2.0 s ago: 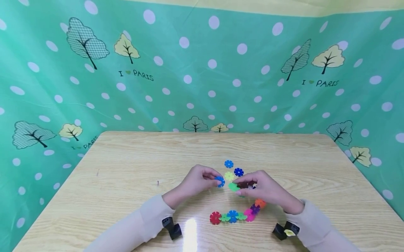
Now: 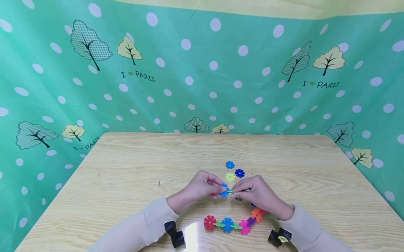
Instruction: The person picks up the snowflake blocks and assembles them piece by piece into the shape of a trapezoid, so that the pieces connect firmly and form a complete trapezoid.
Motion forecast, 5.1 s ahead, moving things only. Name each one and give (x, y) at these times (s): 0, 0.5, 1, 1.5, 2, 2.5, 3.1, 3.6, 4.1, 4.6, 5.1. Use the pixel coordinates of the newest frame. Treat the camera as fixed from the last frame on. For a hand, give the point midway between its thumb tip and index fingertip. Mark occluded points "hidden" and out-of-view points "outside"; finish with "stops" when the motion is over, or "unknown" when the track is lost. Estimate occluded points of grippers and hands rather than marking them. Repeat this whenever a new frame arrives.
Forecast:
multicolored snowflake block chain: (255, 216) (258, 216) (268, 212) (271, 214) (270, 215) (270, 215) (264, 213) (263, 212) (262, 214) (263, 213) (269, 215)
light blue snowflake block: (223, 190) (226, 191) (239, 193) (242, 197) (240, 200) (236, 196) (229, 191) (227, 188) (227, 190) (228, 189) (236, 193)
green snowflake block: hidden hidden hidden (241, 190) (241, 191) (231, 187) (220, 183) (217, 185) (219, 186) (223, 187) (229, 188)
left hand: (222, 191) (224, 188) (233, 190) (241, 194) (242, 193) (232, 191) (218, 183) (213, 186) (214, 188) (217, 189) (223, 190)
right hand: (229, 197) (232, 197) (244, 198) (247, 202) (246, 203) (241, 200) (234, 197) (232, 195) (231, 194) (232, 193) (227, 191)

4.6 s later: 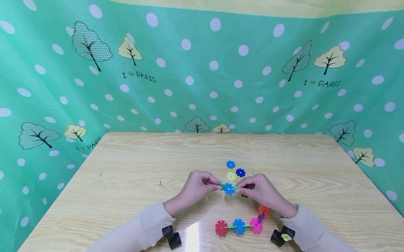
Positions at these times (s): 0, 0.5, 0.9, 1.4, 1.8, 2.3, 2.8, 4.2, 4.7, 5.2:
multicolored snowflake block chain: (264, 212) (270, 215) stops
light blue snowflake block: (229, 189) (237, 193) (237, 193) (238, 195) (238, 195) (238, 194) (238, 193) stops
green snowflake block: (223, 186) (230, 188) (229, 189) (230, 190) (230, 190) (229, 189) (230, 188) stops
yellow snowflake block: (231, 176) (231, 176) (231, 176) (231, 176) (231, 176) (226, 180) (217, 185) (223, 186) stops
left hand: (217, 188) (224, 190) (223, 178) (229, 175) (230, 178) (227, 184) (215, 186) (219, 186) stops

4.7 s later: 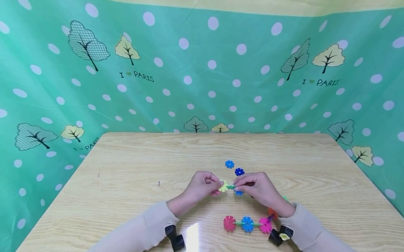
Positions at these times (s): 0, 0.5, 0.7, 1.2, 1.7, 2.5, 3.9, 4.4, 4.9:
multicolored snowflake block chain: (271, 213) (271, 213) (271, 213) (273, 213) (274, 214) (276, 217) (269, 228) (278, 224) (280, 222)
light blue snowflake block: (239, 191) (239, 191) (239, 190) (240, 191) (241, 191) (244, 192) (236, 201) (246, 196) (253, 190)
green snowflake block: (230, 187) (230, 186) (231, 186) (232, 185) (234, 188) (236, 189) (228, 201) (238, 193) (246, 185)
yellow snowflake block: (223, 186) (223, 186) (224, 185) (225, 184) (227, 187) (228, 190) (221, 202) (230, 193) (238, 184)
light blue snowflake block: (229, 164) (229, 164) (229, 164) (229, 164) (229, 164) (229, 164) (229, 164) (228, 167) (221, 167)
left hand: (219, 187) (220, 187) (220, 185) (221, 184) (220, 187) (219, 172) (228, 165) (227, 168) (220, 171)
right hand: (231, 190) (231, 189) (231, 188) (232, 188) (230, 190) (230, 192) (222, 204) (231, 197) (241, 188)

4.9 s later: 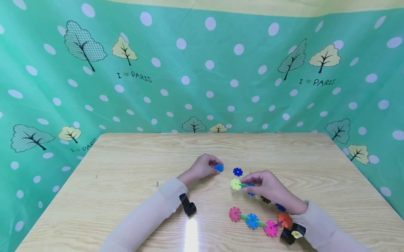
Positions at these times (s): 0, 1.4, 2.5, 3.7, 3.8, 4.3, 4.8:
multicolored snowflake block chain: (278, 221) (255, 218) (232, 220) (198, 218) stops
light blue snowflake block: (251, 189) (241, 195) (235, 196) (216, 195) stops
green snowflake block: (244, 185) (236, 187) (235, 187) (220, 188) stops
yellow snowflake block: (236, 184) (230, 181) (233, 179) (225, 181) stops
light blue snowflake block: (219, 167) (220, 178) (220, 182) (216, 181) (215, 181) (216, 182) (218, 183)
left hand: (218, 170) (219, 179) (216, 184) (211, 185) (211, 185) (213, 186) (215, 186)
right hand: (239, 188) (232, 185) (232, 180) (226, 185) (226, 185) (223, 183) (222, 185)

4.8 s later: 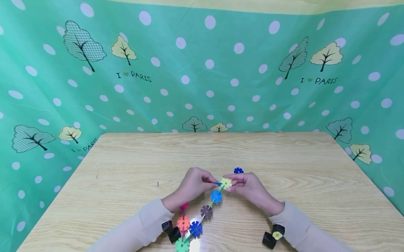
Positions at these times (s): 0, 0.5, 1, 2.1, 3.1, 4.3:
multicolored snowflake block chain: (199, 220) (199, 222) (199, 222) (199, 223) (212, 224) (223, 228)
light blue snowflake block: (217, 197) (217, 199) (217, 199) (217, 200) (233, 205) (238, 209)
green snowflake block: (221, 190) (222, 191) (221, 191) (222, 193) (238, 199) (242, 201)
yellow snowflake block: (226, 183) (226, 185) (226, 185) (227, 187) (242, 192) (244, 194)
light blue snowflake block: (218, 183) (219, 185) (219, 185) (221, 186) (233, 192) (236, 196)
left hand: (215, 186) (216, 189) (216, 188) (217, 189) (223, 168) (235, 171)
right hand: (223, 185) (223, 187) (223, 186) (222, 188) (237, 195) (240, 195)

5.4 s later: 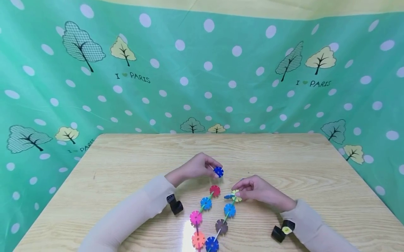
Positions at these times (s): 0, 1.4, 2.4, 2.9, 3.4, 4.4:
multicolored snowflake block chain: (216, 228) (214, 227) (213, 225) (212, 225) (208, 224) (207, 223)
dark blue snowflake block: (218, 172) (214, 186) (217, 190) (219, 190) stops
left hand: (216, 174) (213, 189) (216, 193) (218, 192) stops

